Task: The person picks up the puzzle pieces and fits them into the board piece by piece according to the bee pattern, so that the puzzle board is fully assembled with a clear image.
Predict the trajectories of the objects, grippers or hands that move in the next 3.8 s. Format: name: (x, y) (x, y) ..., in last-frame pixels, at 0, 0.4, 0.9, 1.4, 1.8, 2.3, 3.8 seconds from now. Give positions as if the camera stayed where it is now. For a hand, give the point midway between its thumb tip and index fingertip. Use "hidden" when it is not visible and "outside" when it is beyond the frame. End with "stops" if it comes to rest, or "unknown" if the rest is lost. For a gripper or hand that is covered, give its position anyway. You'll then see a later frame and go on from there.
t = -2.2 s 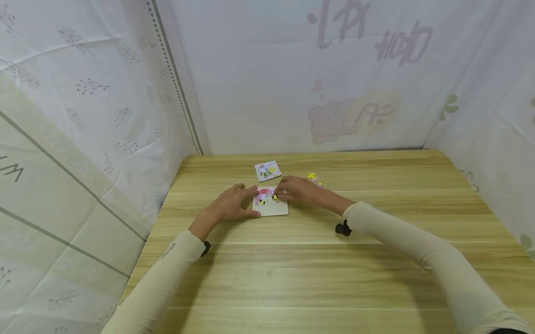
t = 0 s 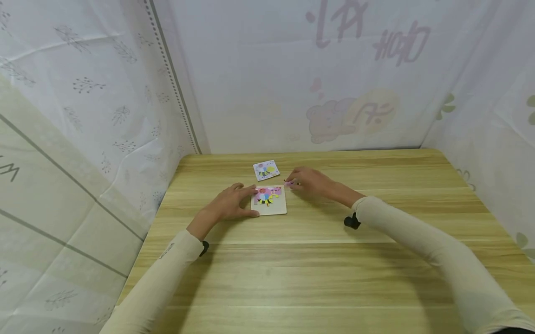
yellow bee face puzzle piece: hidden hidden (310, 175) (310, 175) (307, 174) (301, 177) (281, 194)
right hand: (284, 186) (293, 180) (301, 178) (303, 178) (301, 177) (297, 179) (279, 194)

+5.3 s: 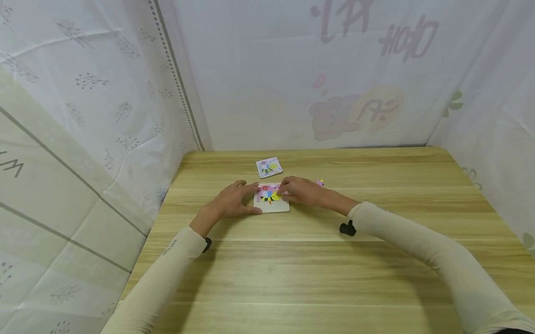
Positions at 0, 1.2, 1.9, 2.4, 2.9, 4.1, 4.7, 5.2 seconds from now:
pink puzzle piece with bee tail: hidden (291, 180) (291, 180) (285, 185) (279, 191) (261, 203) stops
right hand: (275, 198) (285, 182) (285, 182) (277, 189) (272, 196) (254, 208) (254, 209) (270, 201)

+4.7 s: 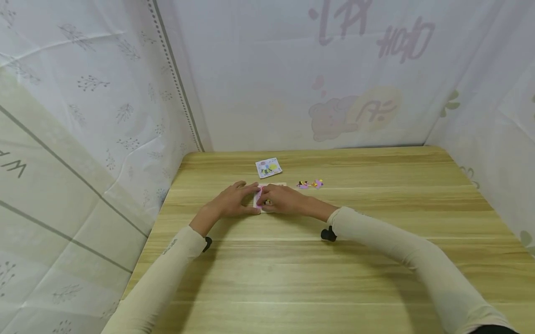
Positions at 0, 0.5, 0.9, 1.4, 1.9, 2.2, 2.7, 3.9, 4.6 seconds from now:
pink puzzle piece with bee belly stripes: (303, 185) (303, 185) (304, 186) (305, 187) (300, 188) (298, 190) (292, 191) (274, 199) (270, 204)
right hand: (253, 209) (269, 201) (286, 192) (294, 189) (293, 189) (292, 190) (288, 191) (269, 201) (263, 207)

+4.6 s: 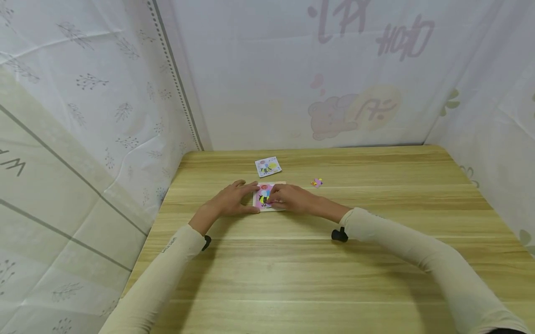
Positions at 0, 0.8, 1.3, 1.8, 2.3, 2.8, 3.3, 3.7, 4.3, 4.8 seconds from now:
pink puzzle piece with orange and yellow spots: (317, 183) (317, 183) (317, 183) (317, 183) (316, 183) (315, 183) (318, 182) (312, 184) (301, 193) (292, 197)
right hand: (263, 206) (263, 207) (263, 207) (271, 203) (290, 192) (306, 185) (311, 185) (305, 186) (294, 194) (285, 198)

